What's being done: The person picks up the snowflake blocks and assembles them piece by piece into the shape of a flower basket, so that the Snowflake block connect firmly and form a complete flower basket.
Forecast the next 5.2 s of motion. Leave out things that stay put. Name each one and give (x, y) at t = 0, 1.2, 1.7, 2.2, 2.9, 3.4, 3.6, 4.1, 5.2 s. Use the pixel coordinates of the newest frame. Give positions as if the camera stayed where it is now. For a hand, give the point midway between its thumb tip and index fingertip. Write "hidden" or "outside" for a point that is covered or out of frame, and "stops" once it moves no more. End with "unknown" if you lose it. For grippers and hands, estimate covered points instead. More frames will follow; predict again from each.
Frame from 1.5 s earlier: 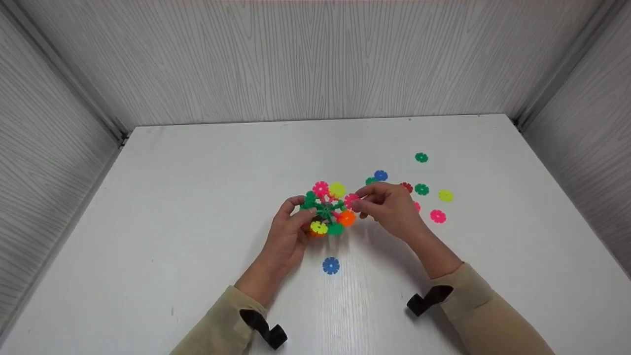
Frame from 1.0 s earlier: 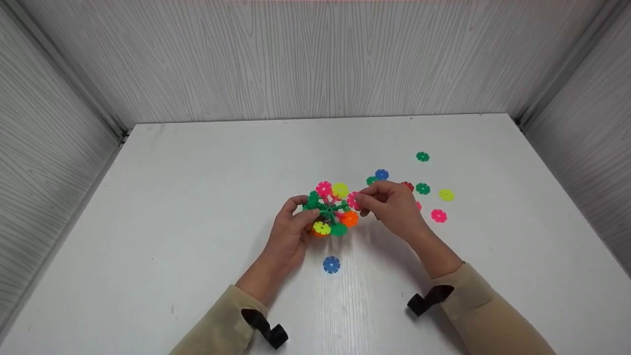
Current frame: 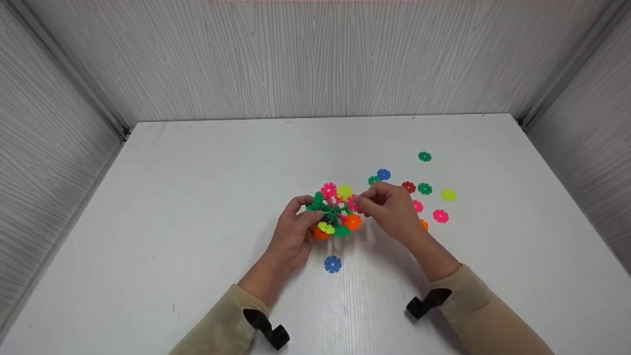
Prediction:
multicolored snowflake block basket: (334, 211) (331, 210) (313, 196) (309, 194) (313, 195) stops
pink snowflake block: (353, 202) (347, 203) (330, 184) (326, 181) (330, 180) stops
blue snowflake block: (333, 263) (333, 263) (333, 263) (332, 266) (332, 214) (334, 212) (333, 211) (336, 210) (332, 215)
left hand: (316, 201) (316, 199) (297, 187) (293, 184) (296, 183) (301, 185) stops
right hand: (351, 197) (346, 198) (341, 220) (327, 261) (325, 213) (328, 210) stops

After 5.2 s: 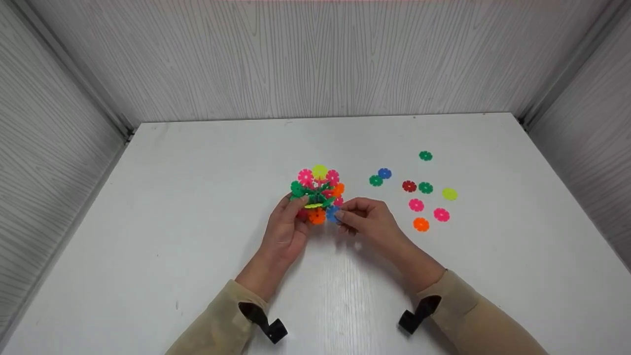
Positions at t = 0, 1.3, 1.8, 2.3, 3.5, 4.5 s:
multicolored snowflake block basket: (317, 194) (317, 194) (314, 199) (317, 202) (328, 218) (307, 213)
pink snowflake block: (332, 177) (329, 172) (326, 178) (330, 183) (344, 205) (322, 199)
blue snowflake block: (333, 214) (337, 210) (332, 215) (333, 218) (335, 237) (317, 231)
left hand: (302, 187) (305, 190) (306, 188) (309, 191) (314, 213) (288, 206)
right hand: (333, 209) (336, 205) (332, 209) (333, 213) (342, 217) (321, 200)

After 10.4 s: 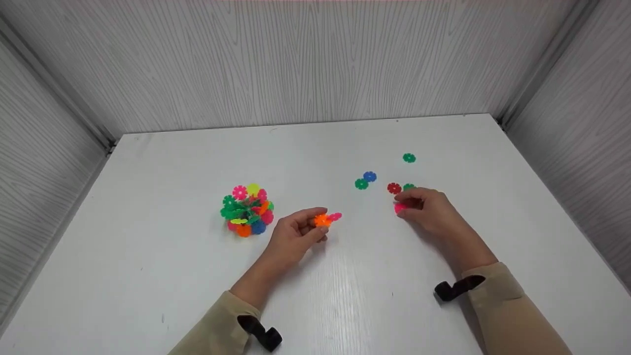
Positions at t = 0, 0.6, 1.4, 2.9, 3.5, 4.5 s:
pink snowflake block: (400, 207) (356, 217) (350, 218) (339, 216) (339, 216) (334, 215)
dark red snowflake block: (393, 187) (393, 187) (393, 187) (393, 187) (390, 196) (349, 214)
right hand: (394, 202) (350, 210) (345, 212) (392, 177) (382, 192) (342, 211)

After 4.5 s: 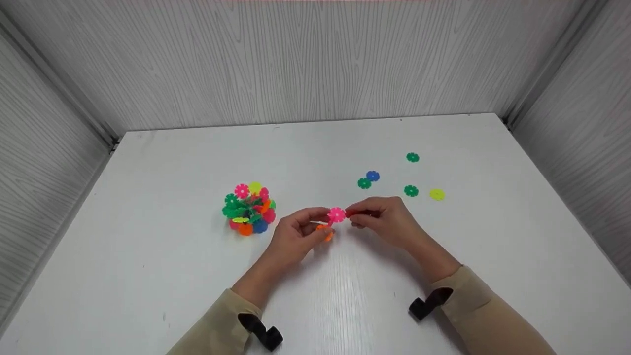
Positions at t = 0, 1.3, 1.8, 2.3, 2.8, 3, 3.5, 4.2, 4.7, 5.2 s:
orange snowflake block: (325, 233) (327, 241) (319, 251) stops
pink snowflake block: (330, 223) hidden (323, 240) stops
pink snowflake block: (336, 215) (336, 221) (329, 230) stops
dark red snowflake block: (351, 214) (348, 219) (340, 225) stops
yellow snowflake block: (437, 194) (437, 194) (437, 194) (437, 194) (436, 194) (438, 194) (396, 190) (349, 218) stops
right hand: (344, 211) (341, 217) (348, 212) (420, 174) (432, 187) (432, 188) (389, 188) (347, 211) stops

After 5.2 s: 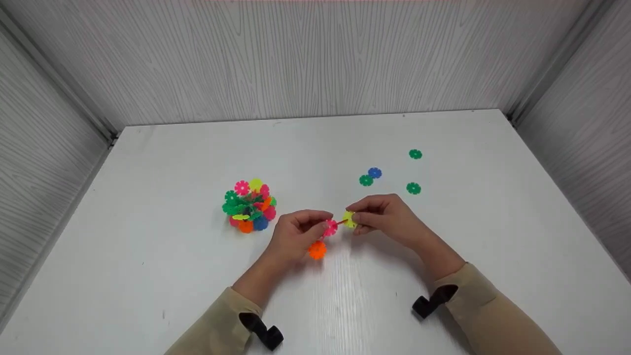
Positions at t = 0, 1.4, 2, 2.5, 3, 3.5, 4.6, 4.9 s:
orange snowflake block: (317, 249) (317, 267) (316, 267) (316, 264) (325, 263) (325, 268) (329, 267) (329, 266)
pink snowflake block: (322, 238) (319, 255) (318, 254) (317, 252) (322, 251) stops
pink snowflake block: (330, 227) (321, 243) stops
dark red snowflake block: (342, 222) (331, 232) (330, 231) (328, 229) (325, 226) (324, 230) stops
yellow snowflake block: (350, 219) (337, 226) (336, 225) (335, 222) (329, 217) stops
green snowflake block: (413, 187) (413, 187) (412, 188) (411, 191) (352, 214) (345, 218) (340, 217) (339, 216)
right hand: (346, 209) (404, 174) (410, 183) (401, 188) (346, 210) (338, 215) (355, 201) (374, 180)

